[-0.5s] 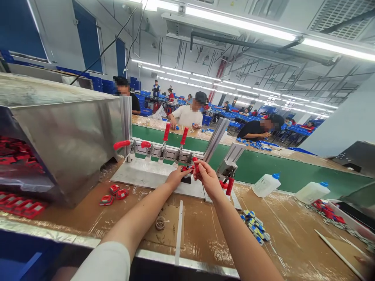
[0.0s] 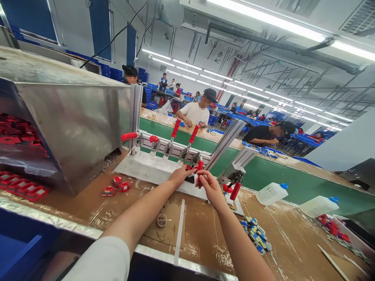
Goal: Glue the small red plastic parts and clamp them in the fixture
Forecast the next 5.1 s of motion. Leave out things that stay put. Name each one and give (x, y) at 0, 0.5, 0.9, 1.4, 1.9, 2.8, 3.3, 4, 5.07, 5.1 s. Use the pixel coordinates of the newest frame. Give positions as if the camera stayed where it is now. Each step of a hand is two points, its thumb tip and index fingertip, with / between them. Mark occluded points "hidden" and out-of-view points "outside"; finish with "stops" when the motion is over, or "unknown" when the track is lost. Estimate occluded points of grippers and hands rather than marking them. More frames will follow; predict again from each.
thin glue applicator stick: hidden hidden hidden (199, 173) (167, 217) (181, 190) (182, 191) (183, 190) hidden hidden
small red plastic part: (124, 187) (124, 187) (124, 187) (146, 184) (166, 181) (174, 193) (173, 191) (175, 190) (195, 195) (200, 200)
left hand: (187, 175)/(194, 171) (189, 177)/(194, 172) (174, 181)/(184, 180) (130, 190)/(129, 186) (166, 187)/(166, 174) (174, 200)/(177, 187) (174, 198)/(177, 185) (176, 197)/(177, 186) (196, 203)/(191, 183) (201, 209)/(196, 188)
right hand: (200, 176)/(197, 174) (192, 182)/(190, 183) (196, 177)/(193, 178) (201, 175)/(199, 170) (167, 221)/(175, 226) (185, 188)/(188, 198) (186, 189)/(190, 198) (188, 189)/(192, 198) (242, 229)/(244, 225) (242, 229)/(243, 226)

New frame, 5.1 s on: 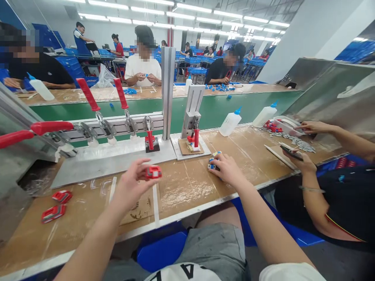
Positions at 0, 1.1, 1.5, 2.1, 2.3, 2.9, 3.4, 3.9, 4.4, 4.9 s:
red toggle clamp handle: (196, 138) (196, 138) (196, 138) (196, 138) (196, 138) (197, 135) (205, 97) (197, 95) (197, 95) (198, 89)
small red plastic part: (152, 173) (199, 188) (197, 192) (203, 171) (205, 171) (192, 165) (194, 167) (192, 169) (186, 143) (188, 136)
small red plastic part: (190, 139) (190, 139) (190, 139) (190, 139) (190, 139) (190, 139) (190, 139) (192, 137) (205, 131) hidden
blue, white and yellow plastic insert: (213, 164) (210, 179) (201, 189) (207, 165) hidden hidden hidden hidden hidden hidden
left hand: (158, 179)/(150, 161) (200, 186)/(198, 175) (198, 177)/(201, 179) (209, 174)/(199, 159) (211, 177)/(206, 165) (202, 167)/(192, 160) (202, 171)/(195, 163) (198, 171)/(194, 164) (193, 145)/(188, 140) (194, 139)/(191, 133)
right hand: (210, 167)/(211, 164) (211, 182)/(206, 176) (207, 193)/(203, 186) (203, 173)/(204, 159) (211, 170)/(205, 159) (204, 137)/(205, 139) (223, 98)/(206, 102) (198, 135)/(200, 131) (203, 134)/(205, 128) (198, 89)/(196, 83)

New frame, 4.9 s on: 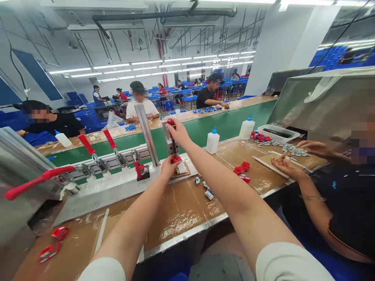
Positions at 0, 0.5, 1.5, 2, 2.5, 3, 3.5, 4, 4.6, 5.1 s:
red toggle clamp handle: (171, 124) (183, 159) (181, 158) (183, 161) (178, 163) stops
thin glue applicator stick: hidden hidden hidden hidden hidden hidden (124, 224) (137, 193) (136, 194) (122, 221)
small red plastic part: (60, 233) (60, 233) (60, 233) (60, 233) (63, 239) (92, 203) (128, 197) stops
small red plastic part: (50, 251) (50, 251) (50, 251) (50, 251) (72, 232) (93, 213) hidden hidden hidden hidden
left hand: (180, 162)/(178, 158) (181, 165)/(178, 159) (181, 165)/(179, 161) (171, 179)/(170, 174) (72, 234)/(62, 233) (83, 194)/(99, 201) (136, 201)/(133, 194) (137, 204)/(134, 196) (137, 204)/(134, 196) (135, 203)/(134, 193)
right hand: (167, 125)/(167, 121) (180, 163)/(177, 156) (181, 165)/(182, 156) (178, 168)/(183, 158) (123, 209)/(132, 213) (116, 234)/(126, 233) (121, 227)/(132, 225) (136, 186)/(143, 193) (137, 187)/(143, 193) (123, 215)/(133, 217)

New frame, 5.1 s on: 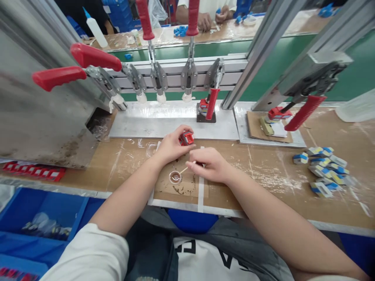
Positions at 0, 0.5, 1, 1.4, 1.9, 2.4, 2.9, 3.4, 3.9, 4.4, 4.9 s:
thin glue applicator stick: (185, 169) (191, 158) (197, 136) (198, 139) (198, 141) (197, 144) (177, 172) (222, 159) (271, 145) (260, 137) (245, 125)
small red plastic part: (186, 138) (186, 139) (187, 141) (187, 141) (187, 141) (186, 139) (179, 131) (174, 128) (253, 158) (257, 167) (242, 162)
blue, white and yellow plastic insert: hidden hidden hidden hidden hidden hidden hidden (305, 155) (296, 151) (297, 164) (248, 155)
left hand: (192, 147)/(191, 134) (192, 147)/(192, 136) (193, 148)/(193, 138) (193, 148)/(193, 139) (191, 149)/(193, 138) (192, 147)/(193, 136) (190, 141)/(187, 128) (185, 133)/(177, 115) (269, 167)/(263, 146) (254, 170)/(263, 150) (232, 165)/(233, 140)
right hand: (187, 162)/(199, 170) (194, 150)/(204, 161) (201, 129)/(207, 142) (198, 133)/(207, 144) (203, 136)/(210, 147) (202, 140)/(206, 151) (175, 170)/(186, 175) (289, 152)/(294, 153) (290, 153)/(278, 142) (309, 167)/(291, 144) (257, 163)/(245, 141)

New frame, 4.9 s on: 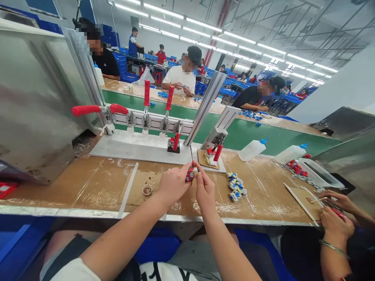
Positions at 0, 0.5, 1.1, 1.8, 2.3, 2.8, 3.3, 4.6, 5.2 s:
red toggle clamp handle: (176, 141) (176, 141) (176, 141) (176, 141) (180, 136) (183, 132) (181, 137) (177, 142) (177, 142)
thin glue applicator stick: (192, 154) hidden hidden hidden hidden hidden (186, 161) hidden hidden
small red plastic part: (191, 174) (187, 165) (182, 164) (161, 151) (172, 145) (175, 141) stops
small red plastic part: hidden hidden hidden (119, 172) (119, 172) (119, 172) (119, 172) (119, 172) (127, 167)
blue, white and yellow plastic insert: (195, 171) (188, 163) hidden hidden hidden hidden hidden hidden hidden
left hand: (187, 179)/(189, 164) (177, 170)/(184, 157) (140, 167)/(143, 163) (167, 156)/(166, 150) (176, 150)/(174, 145) (177, 145)/(174, 141) (177, 144)/(175, 141) (176, 149)/(175, 140) (152, 153)/(150, 149)
right hand: (196, 173)/(193, 163) (178, 167)/(182, 156) (180, 162)/(177, 163) (179, 146)/(181, 151) (181, 142)/(182, 135) (184, 133)/(183, 128) (182, 137)/(180, 136) (184, 145)/(182, 146) (166, 168)/(172, 175)

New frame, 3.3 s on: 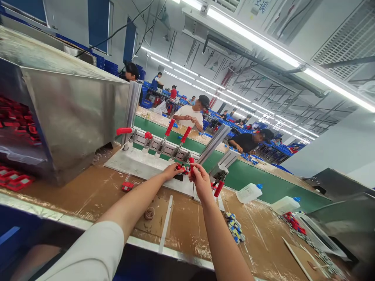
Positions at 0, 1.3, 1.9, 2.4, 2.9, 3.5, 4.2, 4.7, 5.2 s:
thin glue applicator stick: (193, 189) hidden hidden (152, 211) (172, 194) (167, 198) (174, 189) stops
small red plastic part: (127, 187) (127, 187) (136, 184) (142, 181) (164, 187) (163, 182) (162, 190) stops
left hand: (183, 171)/(181, 167) (181, 175)/(181, 167) (162, 175)/(160, 171) (145, 186)/(143, 181) (166, 196)/(167, 187) (169, 188)/(166, 182) (169, 195)/(164, 193) (167, 198)/(162, 196) (168, 198)/(161, 195)
right hand: (194, 167)/(191, 165) (189, 173)/(187, 174) (172, 192)/(176, 201) (154, 209)/(157, 216) (176, 190)/(179, 198) (170, 195)/(175, 204) (178, 186)/(179, 196) (173, 184)/(175, 195) (174, 186)/(176, 195)

